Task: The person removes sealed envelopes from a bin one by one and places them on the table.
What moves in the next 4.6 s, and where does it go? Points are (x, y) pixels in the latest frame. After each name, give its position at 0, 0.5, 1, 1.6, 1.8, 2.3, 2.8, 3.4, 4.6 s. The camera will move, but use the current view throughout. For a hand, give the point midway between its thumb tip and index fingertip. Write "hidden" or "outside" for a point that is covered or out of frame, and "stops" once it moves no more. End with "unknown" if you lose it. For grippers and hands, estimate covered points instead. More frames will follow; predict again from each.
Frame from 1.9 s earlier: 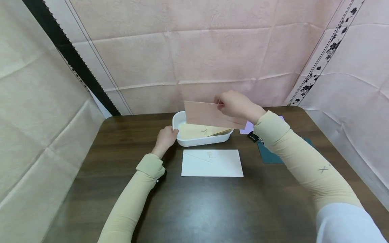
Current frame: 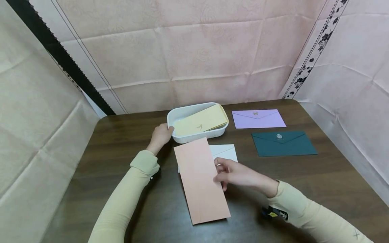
pink envelope: (201, 180) (199, 195) (197, 208) (197, 212) stops
white envelope: (219, 153) (219, 153) (219, 153) (219, 153) (219, 153) (219, 153) (204, 157) (205, 153) (205, 153)
right hand: (212, 176) (208, 192) (207, 202) (211, 212) (213, 213) (211, 197) (211, 175) (212, 170) (213, 157)

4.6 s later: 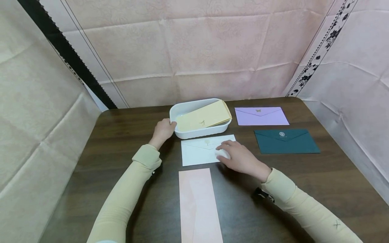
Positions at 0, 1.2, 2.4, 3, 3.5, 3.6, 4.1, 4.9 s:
right hand: (216, 154) (213, 110) (178, 118) (184, 121) (198, 116) (199, 115) (200, 116) (192, 120)

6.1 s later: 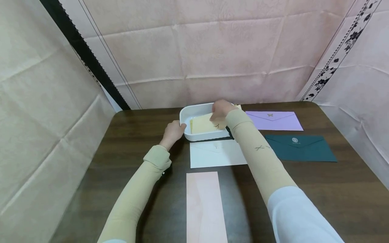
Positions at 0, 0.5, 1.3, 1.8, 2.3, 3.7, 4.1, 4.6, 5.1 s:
cream envelope: (215, 121) (215, 121) (212, 118) (212, 118) (215, 117) (225, 120) (227, 121) (231, 122) (237, 121)
right hand: (212, 118) (212, 117) (200, 118) (194, 118) (198, 119) (222, 117) (225, 120) (228, 122) (236, 120)

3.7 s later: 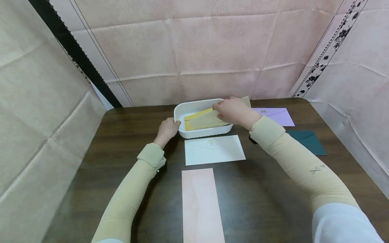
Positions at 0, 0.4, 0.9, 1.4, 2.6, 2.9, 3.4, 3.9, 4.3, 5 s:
cream envelope: (219, 117) (222, 118) (226, 119) (232, 118) (264, 130) (268, 138) (265, 157) (262, 170) (262, 182) (261, 193)
right hand: (216, 114) (219, 117) (223, 119) (231, 117) (260, 130) (265, 138) (265, 154) (263, 167) (261, 176) (261, 185)

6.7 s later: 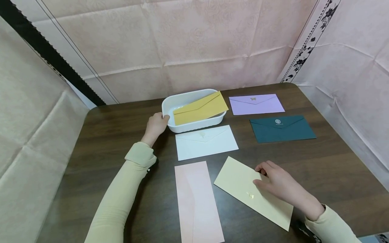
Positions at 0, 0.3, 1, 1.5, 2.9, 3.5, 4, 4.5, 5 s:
right hand: (254, 177) (254, 177) (261, 172) (267, 162) (221, 95) (208, 90) (200, 95) (193, 104) (182, 116)

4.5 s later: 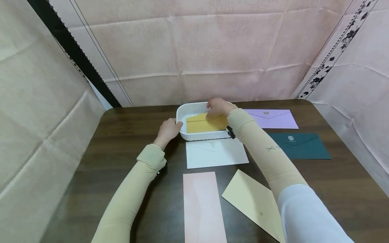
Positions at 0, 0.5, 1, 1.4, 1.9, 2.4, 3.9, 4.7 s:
right hand: (206, 112) (195, 123) (193, 123) (199, 122) (205, 120) (207, 120) (202, 116) (201, 111)

